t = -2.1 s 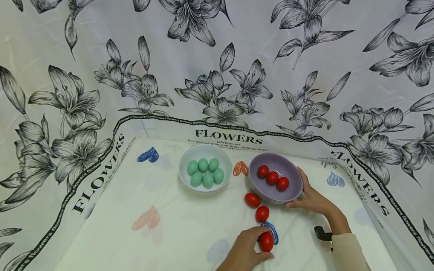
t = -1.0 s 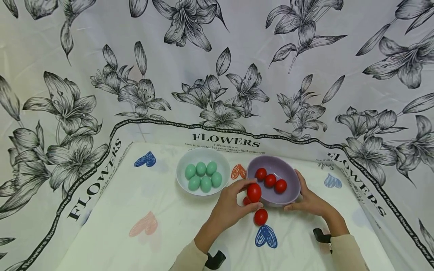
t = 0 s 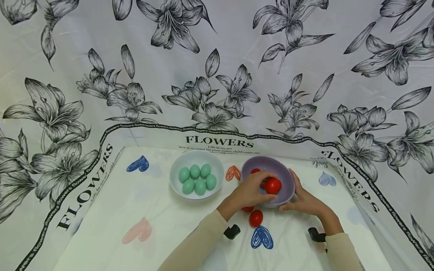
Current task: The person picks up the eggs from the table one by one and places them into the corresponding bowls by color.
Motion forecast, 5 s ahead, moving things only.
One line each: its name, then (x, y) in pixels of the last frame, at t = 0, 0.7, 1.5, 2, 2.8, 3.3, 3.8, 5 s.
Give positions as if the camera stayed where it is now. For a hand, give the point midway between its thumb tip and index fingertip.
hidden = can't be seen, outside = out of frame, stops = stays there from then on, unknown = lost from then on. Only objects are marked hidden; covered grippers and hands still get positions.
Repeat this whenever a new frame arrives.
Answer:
red egg: (273, 186) (275, 189) (274, 191) (260, 188) stops
red egg: (256, 218) (256, 218) (256, 218) (256, 218) (256, 218) (256, 219) (256, 220) (271, 190)
left hand: (274, 190) (274, 194) (273, 196) (274, 193) (257, 221) (259, 225) (256, 226) (271, 194)

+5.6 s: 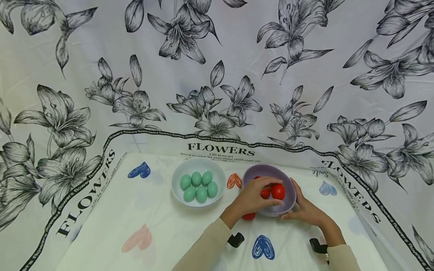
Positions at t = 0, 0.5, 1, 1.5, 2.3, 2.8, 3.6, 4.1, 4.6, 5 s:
red egg: (248, 215) (248, 215) (248, 215) (248, 215) (248, 215) (248, 215) (249, 213) (245, 212) (247, 202) (259, 193)
left hand: (279, 195) (281, 198) (277, 202) (276, 202) (277, 200) (239, 202) (246, 213) (243, 211) (246, 201) (259, 193)

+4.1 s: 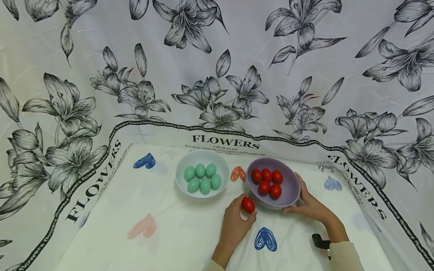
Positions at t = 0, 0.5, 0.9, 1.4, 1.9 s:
red egg: (248, 205) (251, 195) (263, 188) (266, 184) hidden
left hand: (246, 204) (250, 194) (262, 187) (265, 185) (262, 190)

